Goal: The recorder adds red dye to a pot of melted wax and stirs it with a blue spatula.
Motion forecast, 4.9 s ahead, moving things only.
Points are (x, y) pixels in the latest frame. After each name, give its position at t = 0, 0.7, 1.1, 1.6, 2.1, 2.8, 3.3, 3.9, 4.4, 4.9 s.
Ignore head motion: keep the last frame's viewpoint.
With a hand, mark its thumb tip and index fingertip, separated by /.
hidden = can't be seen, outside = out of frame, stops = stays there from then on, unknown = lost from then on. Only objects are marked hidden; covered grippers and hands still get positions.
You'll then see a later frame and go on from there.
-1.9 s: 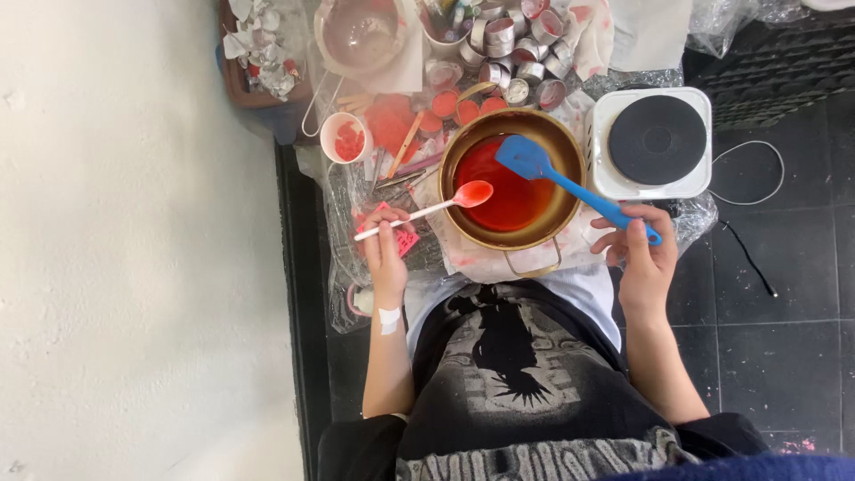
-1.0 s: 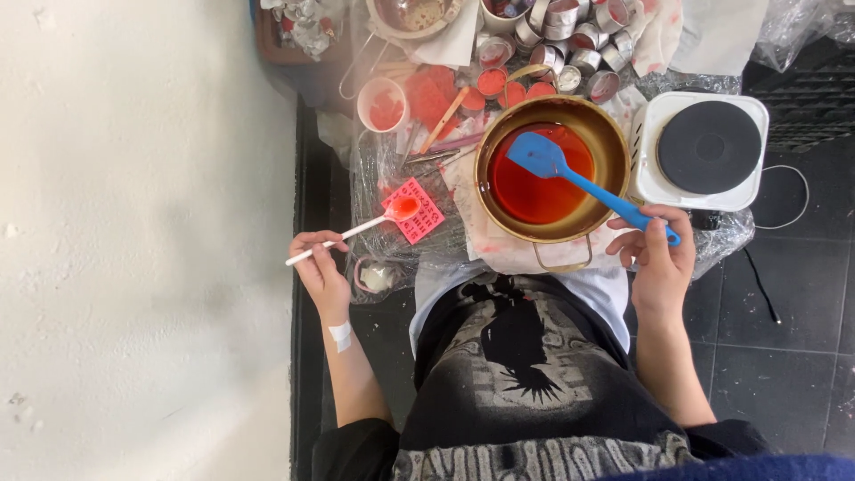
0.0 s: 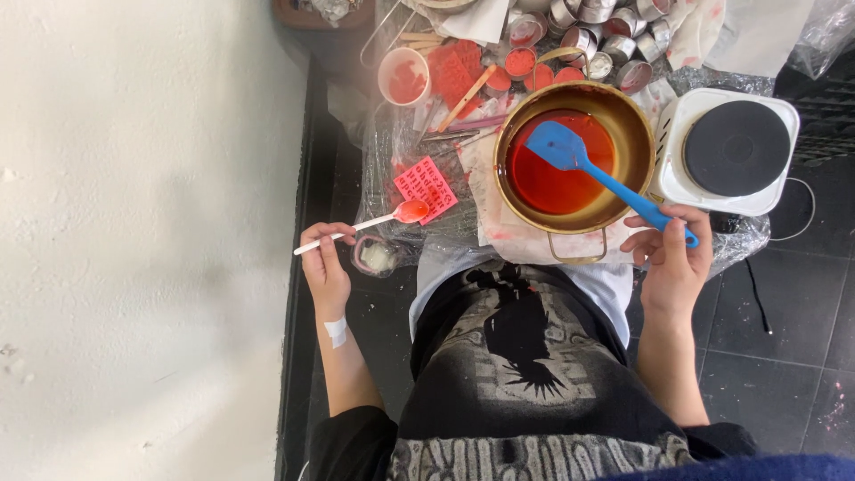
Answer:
white plastic spoon: (363, 226) (343, 218) (340, 211) (355, 203) (378, 201) (375, 214) (379, 209) (508, 191) (443, 187) (363, 198)
blue silicone spatula: (609, 183) (609, 185) (609, 184) (608, 186) (611, 188) (616, 190) (626, 187) (646, 192) (645, 188) (641, 186)
left hand: (327, 235)/(333, 228) (307, 235)/(314, 226) (306, 228)/(313, 219) (322, 218)/(329, 210) (350, 214)/(356, 206) (341, 223)/(350, 215) (338, 219)/(348, 212) (486, 195)/(500, 191) (397, 196)/(410, 188) (320, 215)/(329, 204)
right hand: (678, 219)/(667, 213) (678, 221)/(664, 218) (678, 219)/(665, 217) (678, 220)/(666, 214) (680, 224)/(669, 221) (687, 223)/(671, 222) (696, 222)/(682, 219) (713, 229)/(698, 226) (716, 227)/(697, 224) (711, 224)/(692, 221)

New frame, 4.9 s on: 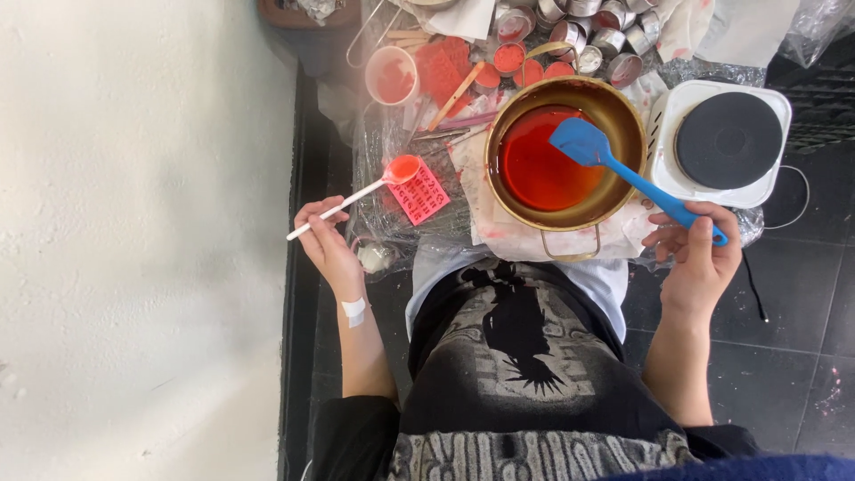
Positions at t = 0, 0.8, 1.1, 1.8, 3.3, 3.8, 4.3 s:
white plastic spoon: (354, 198) (346, 205) (354, 193) (375, 209) (346, 220) (339, 214) (463, 201)
left hand: (311, 216)/(320, 204) (307, 220)/(317, 208) (315, 209)/(326, 198) (334, 217)/(346, 211) (308, 229)/(319, 222) (301, 224)/(310, 215) (431, 212)/(445, 207)
right hand: (705, 216)/(687, 213) (704, 215)/(684, 215) (703, 215)/(685, 214) (703, 214)/(685, 213) (702, 214)/(683, 213) (704, 213)/(686, 212) (727, 218)/(703, 217)

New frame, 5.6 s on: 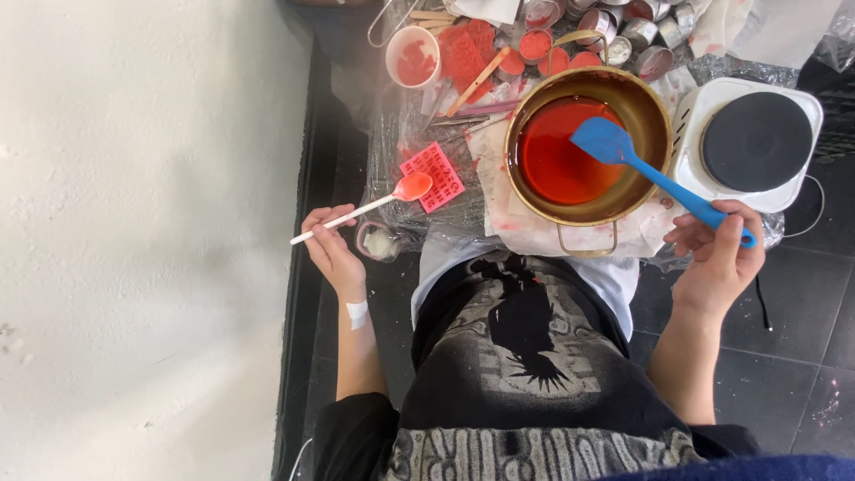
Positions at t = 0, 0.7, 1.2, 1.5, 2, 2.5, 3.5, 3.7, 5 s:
white plastic spoon: (362, 211) (365, 214) (365, 219) (363, 214) (376, 224) (381, 216) (526, 190) (506, 183) (497, 171)
blue silicone spatula: (660, 180) (678, 174) (680, 174) (680, 174) (677, 173) (680, 175) (686, 177) (687, 178) (670, 190)
left hand: (314, 227)/(327, 210) (324, 223)/(338, 209) (332, 229)/(343, 214) (332, 225)/(343, 208) (350, 232)/(368, 218) (353, 222)/(366, 209) (494, 192)/(511, 186) (462, 190)/(478, 180) (457, 172)/(472, 163)
right hand: (737, 218)/(711, 220) (757, 221)/(730, 219) (758, 222)/(731, 220) (760, 222)/(731, 220) (755, 219)/(730, 217) (759, 221)/(730, 221) (767, 222)/(737, 223) (766, 222)/(737, 222) (741, 229)/(720, 224)

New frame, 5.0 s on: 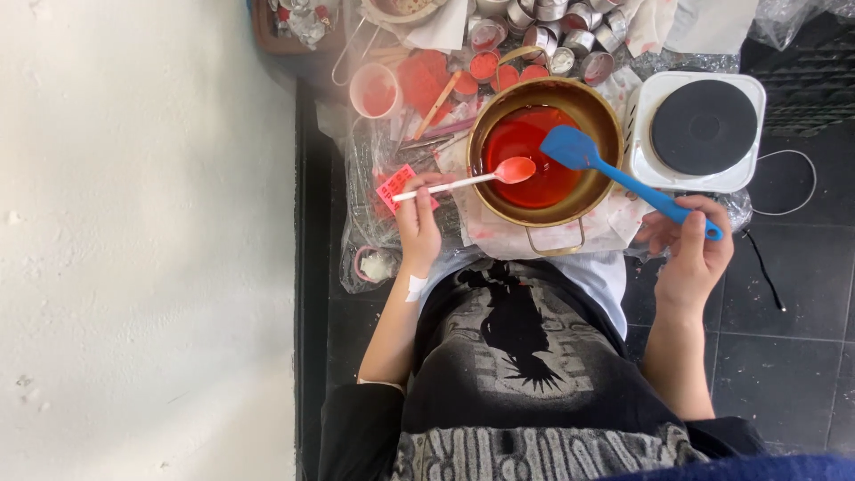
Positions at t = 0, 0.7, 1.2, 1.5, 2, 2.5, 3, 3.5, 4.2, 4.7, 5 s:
white plastic spoon: (464, 183) (358, 223) (356, 229) (352, 226) (337, 219) (342, 226) (343, 228) (348, 217) (345, 225) (323, 226) (323, 228)
blue silicone spatula: (628, 182) (616, 173) (615, 173) (616, 172) (616, 172) (615, 172) (616, 173) (614, 174) stops
left hand: (425, 189)/(439, 178) (318, 240)/(329, 224) (319, 244)/(330, 231) (319, 242)/(329, 229) (309, 243)/(311, 219) (320, 254)/(320, 229) (324, 256)/(325, 232) (330, 242)/(331, 220) (317, 241)/(322, 220) (285, 252)/(294, 230) (285, 253)/(295, 233)
right hand: (699, 211)/(680, 208) (687, 199)/(668, 199) (687, 198)/(667, 199) (687, 198)/(667, 200) (686, 198)/(666, 199) (685, 197)/(665, 198) (686, 198)/(665, 200) (683, 200)/(663, 199) (682, 197)/(663, 199) (677, 201)/(660, 200) (654, 210)/(650, 206)

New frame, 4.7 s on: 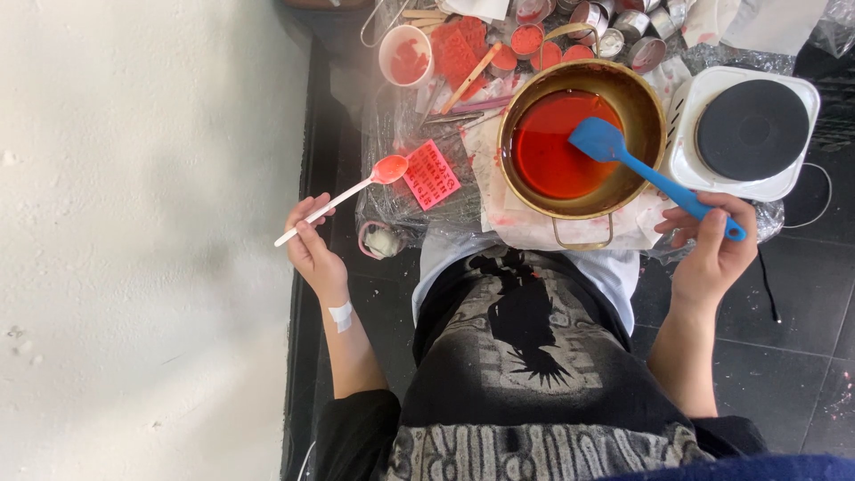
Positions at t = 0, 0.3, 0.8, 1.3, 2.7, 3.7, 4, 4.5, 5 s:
white plastic spoon: (342, 198) (341, 200) (364, 204) (420, 208) (440, 181) (389, 202) (394, 203) (391, 199) (399, 198)
blue silicone spatula: (655, 178) (652, 179) (641, 198) (620, 202) (647, 195) stops
left hand: (301, 221)/(311, 199) (301, 223)/(312, 203) (322, 220)/(335, 205) (375, 223)/(392, 212) (393, 191)/(415, 183) (354, 217)/(372, 209) (360, 217)/(378, 210) (363, 213)/(378, 205) (378, 217)/(389, 208)
right hand: (720, 208)/(700, 205) (696, 216)/(689, 210) (703, 222)/(688, 222) (676, 219)/(668, 223) (708, 217)/(693, 218) (704, 213)/(691, 214) stops

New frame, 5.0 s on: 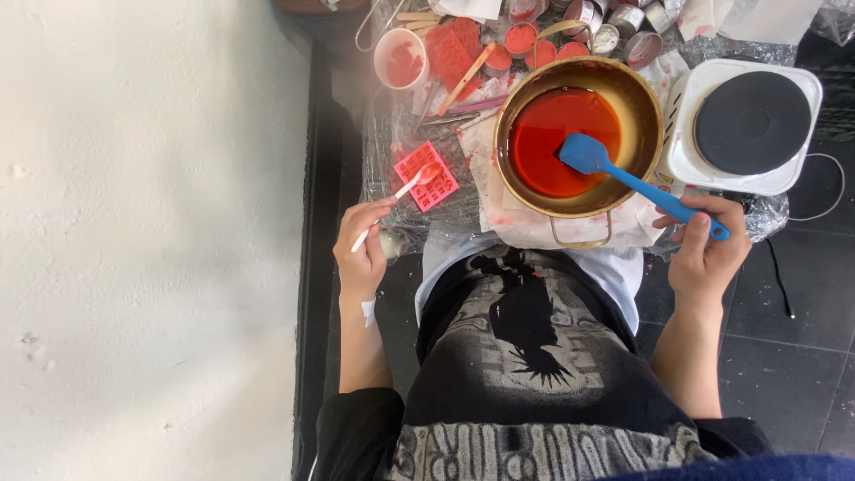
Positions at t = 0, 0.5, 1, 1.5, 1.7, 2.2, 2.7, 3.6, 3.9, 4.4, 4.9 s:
white plastic spoon: (395, 198) (371, 196) (358, 210) (376, 218) (381, 221) (397, 226) (390, 222) (366, 134) (413, 0) outside outside
blue silicone spatula: (641, 187) (643, 186) (650, 191) (643, 181) (644, 182) (646, 181) (645, 183) (626, 196) (636, 169) (658, 203) (648, 205)
left hand: (376, 216)/(387, 208) (347, 218)/(358, 207) (325, 224)/(340, 215) (348, 228)/(366, 224) (360, 232)/(374, 228) (398, 244)/(400, 235) (388, 234)/(392, 227) (332, 163)/(342, 148) (393, 24)/(392, 3) (429, 76)/(412, 61) (471, 186)/(474, 163)
right hand: (700, 209)/(688, 209) (703, 208)/(690, 208) (731, 207)/(698, 210) (710, 212)/(691, 205) (710, 212)/(690, 205) (711, 211)/(693, 206) (709, 211)/(692, 207) (668, 208)/(670, 216) (667, 183)/(670, 192) (718, 203)/(698, 206) (702, 210)/(685, 212)

